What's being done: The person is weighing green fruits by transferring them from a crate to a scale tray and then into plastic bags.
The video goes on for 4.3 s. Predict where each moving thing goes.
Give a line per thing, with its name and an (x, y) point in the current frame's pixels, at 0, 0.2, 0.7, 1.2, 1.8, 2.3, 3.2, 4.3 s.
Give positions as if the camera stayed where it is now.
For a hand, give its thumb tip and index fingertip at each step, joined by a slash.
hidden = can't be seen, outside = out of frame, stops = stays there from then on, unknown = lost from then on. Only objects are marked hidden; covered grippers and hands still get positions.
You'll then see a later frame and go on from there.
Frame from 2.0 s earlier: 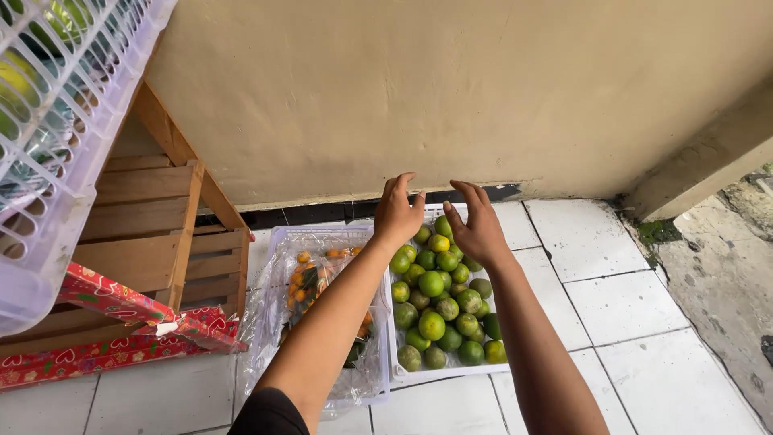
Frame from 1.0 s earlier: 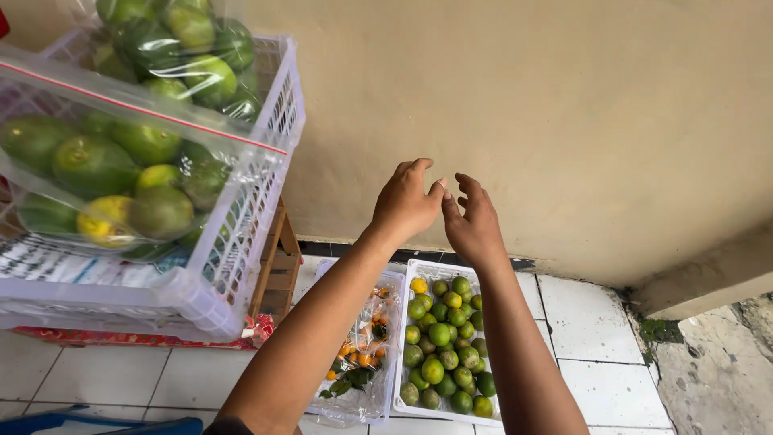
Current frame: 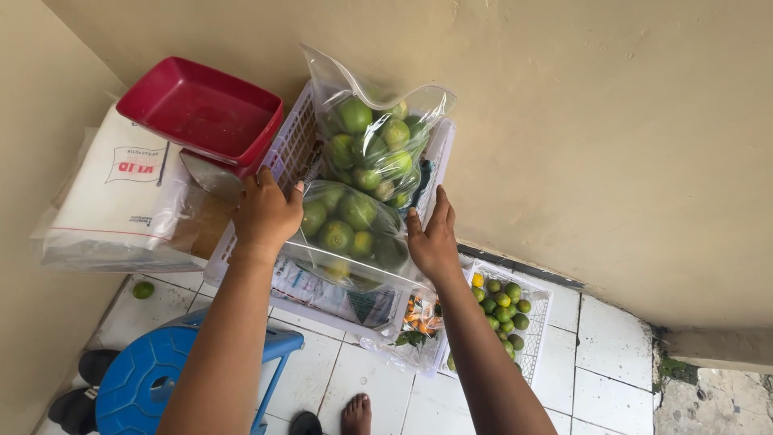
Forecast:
purple crate with bagged green fruit: (344, 224) (343, 213) (344, 215) (377, 234) (473, 299) (498, 331) (471, 318) (486, 355)
left hand: (301, 183)/(267, 170) (296, 177)/(272, 169) (280, 177)/(255, 171) (301, 196)/(291, 205) (401, 253)/(394, 259) (431, 287)/(426, 291) (413, 285)/(416, 283) (436, 323)/(438, 318)
right hand: (412, 209)/(440, 188) (411, 208)/(439, 187) (427, 207)/(444, 190) (457, 230)/(468, 215) (559, 314)/(572, 299) (575, 344)/(588, 330) (525, 309)/(538, 299) (549, 356)/(558, 346)

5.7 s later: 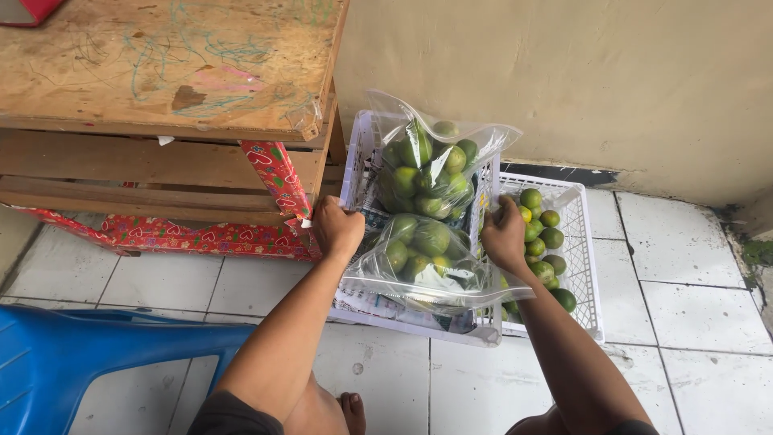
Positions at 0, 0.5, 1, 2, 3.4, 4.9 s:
purple crate with bagged green fruit: (420, 230) (415, 196) outside stops
white crate of loose green fruit: (537, 256) (537, 256) (537, 256) (537, 256) (559, 273) (648, 44)
left hand: (345, 214)/(345, 212) (350, 214)/(340, 214) (401, 193)/(358, 176) (528, 265)/(508, 245) (502, 253)/(487, 236) outside/(429, 14)
right hand: (487, 213)/(498, 200) (473, 219)/(482, 206) (473, 212)/(495, 185) (558, 260)/(576, 231) (610, 309)/(627, 273) outside

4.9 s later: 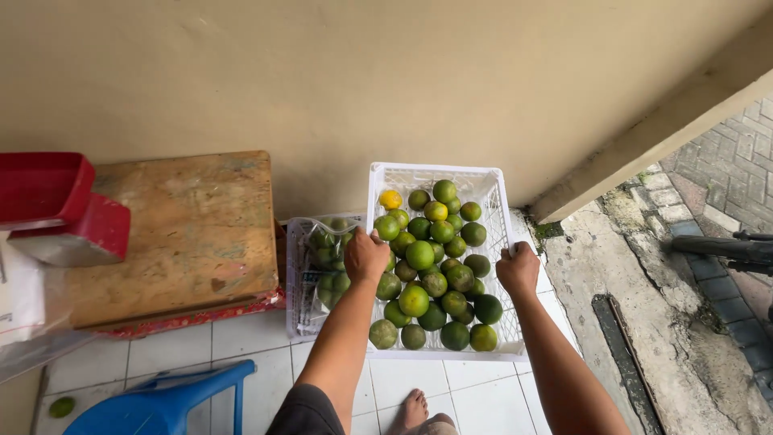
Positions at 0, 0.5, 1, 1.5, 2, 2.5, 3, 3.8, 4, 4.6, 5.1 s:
white crate of loose green fruit: (437, 261) (367, 245) (318, 240) (297, 228) (293, 222) (299, 231) stops
bright green citrus fruit: (419, 255) (419, 255) (419, 255) (419, 255) (419, 255) (419, 255) (419, 255) (419, 255) (396, 249) (331, 231) (282, 218)
left hand: (374, 233)/(369, 239) (292, 225)/(292, 235) (252, 228)/(250, 238) (234, 216)/(231, 225) (232, 206)/(226, 211) (255, 213)/(248, 192) (268, 208)/(260, 193) (271, 215)/(267, 195) (268, 219)/(267, 195) (272, 228)/(276, 215) (255, 233)/(265, 205)
right hand: (502, 253)/(511, 251) (437, 230)/(445, 230) (383, 227)/(390, 227) (359, 213)/(366, 213) (352, 211)/(362, 207) (332, 203)/(336, 174) (327, 201)/(339, 176) (327, 209)/(339, 182) (293, 215)/(307, 188) (274, 234)/(286, 210) (260, 231)/(284, 206)

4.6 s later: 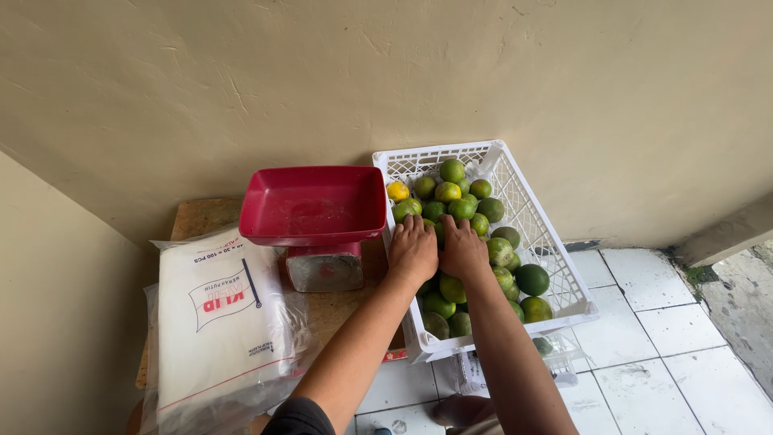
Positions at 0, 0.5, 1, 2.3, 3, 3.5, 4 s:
bright green citrus fruit: (451, 232) (448, 230) (444, 228) (442, 221) (444, 228) (437, 223) (431, 235)
left hand: (429, 243)/(426, 229) (431, 248)/(437, 214) (450, 245)/(437, 213) (438, 224)/(435, 202) (445, 242)/(437, 210) (446, 239)/(425, 207) (436, 261)/(415, 218)
right hand: (432, 250)/(441, 221) (434, 246)/(452, 215) (447, 221)/(450, 214) (449, 220)/(451, 211) (430, 227)/(443, 210) (449, 220)/(447, 207) (425, 232)/(434, 213)

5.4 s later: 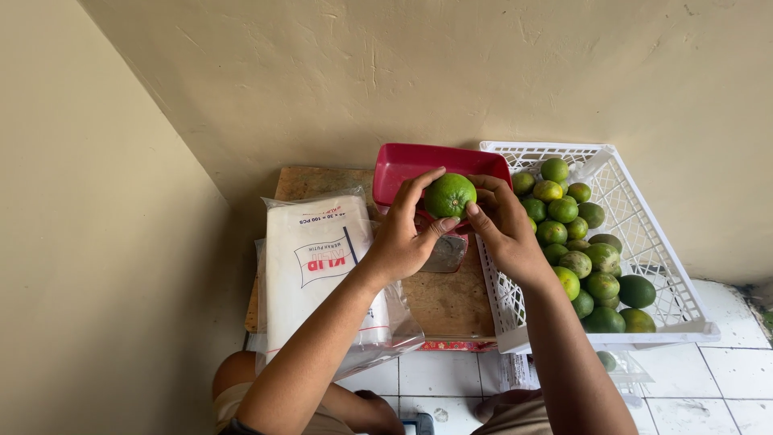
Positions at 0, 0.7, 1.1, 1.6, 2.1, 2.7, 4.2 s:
bright green citrus fruit: (449, 197) (453, 194) (448, 177) (441, 181) (442, 186) (405, 190) (402, 192)
left hand: (454, 218)/(442, 168) (461, 211)/(453, 163) (458, 182)/(448, 135) (459, 202)/(447, 153) (445, 192)/(446, 155) (377, 182)/(373, 162) (379, 192)/(392, 176)
right hand: (470, 204)/(466, 178) (474, 199)/(472, 168) (468, 176)/(468, 141) (455, 180)/(454, 156) (462, 177)/(451, 160) (403, 184)/(410, 165) (389, 198)/(394, 172)

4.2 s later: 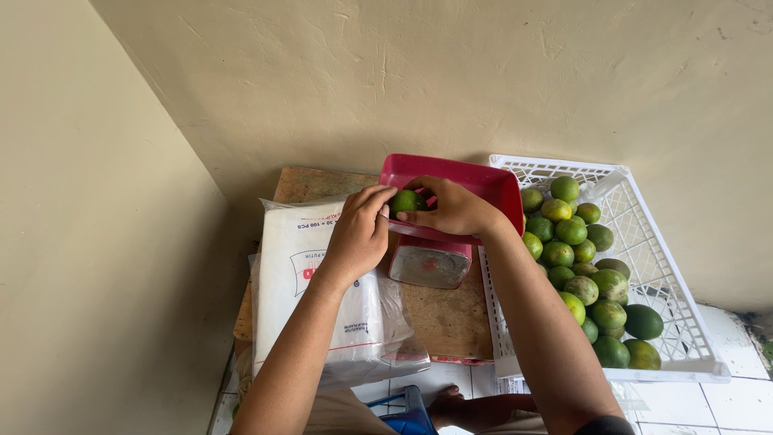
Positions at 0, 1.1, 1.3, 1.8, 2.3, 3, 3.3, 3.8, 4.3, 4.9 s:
bright green citrus fruit: (407, 204) (409, 203) (403, 207) (430, 208) (432, 187) stops
yellow-green citrus fruit: (572, 309) (572, 309) (572, 309) (572, 309) (572, 309) (572, 309) (578, 299) (592, 282) (566, 255) (571, 250)
pale mottled green citrus fruit: (581, 290) (581, 290) (581, 290) (581, 290) (581, 290) (581, 290) (580, 290) (579, 291) (578, 292) (607, 281)
left hand: (384, 209)/(399, 192) (380, 211)/(396, 188) (380, 212)/(397, 191) (382, 217)/(399, 194) (517, 257)/(541, 248) (538, 304)/(547, 291) (547, 298)/(562, 279) (596, 298)/(588, 255) (546, 239)/(563, 235) (565, 250)/(558, 227)
right hand: (394, 215)/(401, 186) (397, 217)/(406, 185) (390, 211)/(398, 188) (417, 213)/(419, 190) (561, 225)/(564, 209) (550, 339)/(560, 299) (559, 320)/(567, 280) (609, 268)/(578, 268) (564, 304)/(577, 275) (620, 285)/(613, 269)

